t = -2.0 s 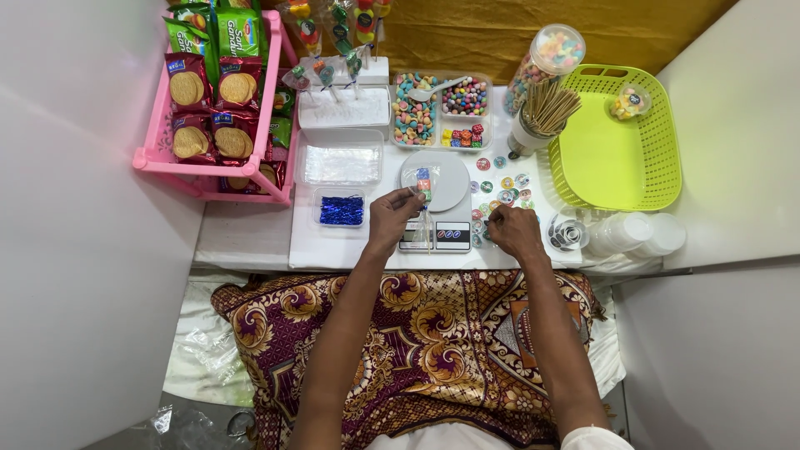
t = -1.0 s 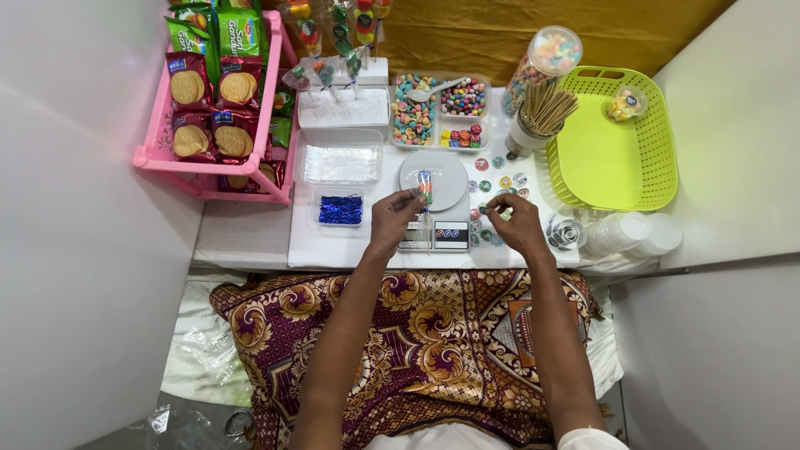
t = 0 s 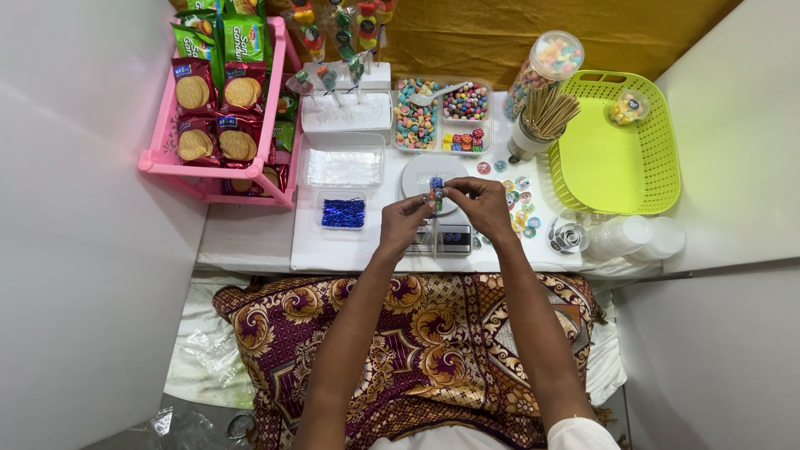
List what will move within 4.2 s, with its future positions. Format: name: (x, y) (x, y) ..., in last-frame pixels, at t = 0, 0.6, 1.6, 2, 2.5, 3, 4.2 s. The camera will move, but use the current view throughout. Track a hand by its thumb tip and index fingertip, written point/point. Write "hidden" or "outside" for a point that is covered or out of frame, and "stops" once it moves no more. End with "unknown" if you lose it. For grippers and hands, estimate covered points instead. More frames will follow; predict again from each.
candy skewer in clear wrapper: (435, 199) (437, 202) (436, 207) (438, 209) stops
right hand: (444, 192)/(446, 186) (441, 191)/(444, 186) (439, 198)/(453, 165) (441, 199)/(453, 172) (442, 198)/(454, 175) (451, 190)/(455, 178) (442, 197)/(448, 185)

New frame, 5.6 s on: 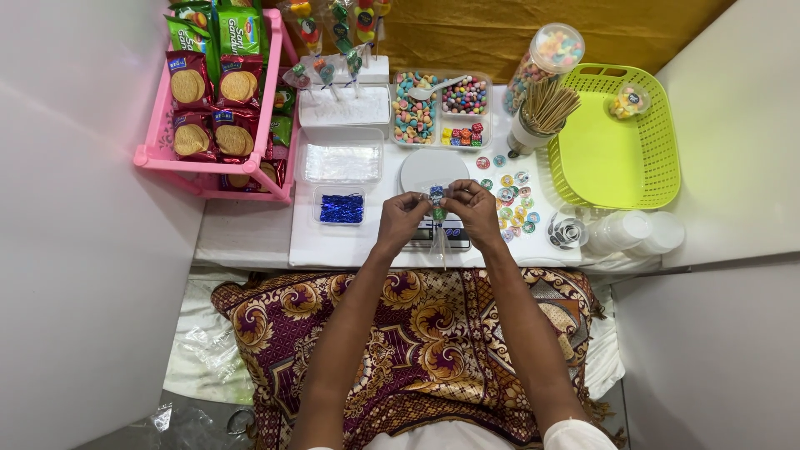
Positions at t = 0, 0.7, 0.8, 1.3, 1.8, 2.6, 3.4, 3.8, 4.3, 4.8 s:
left hand: (431, 200)/(433, 203) (437, 198)/(432, 200) (436, 198)/(433, 200) (434, 195)/(426, 196) (435, 196)/(427, 197) (436, 207)/(433, 206) (428, 199)/(429, 197) (439, 213)/(433, 207) stops

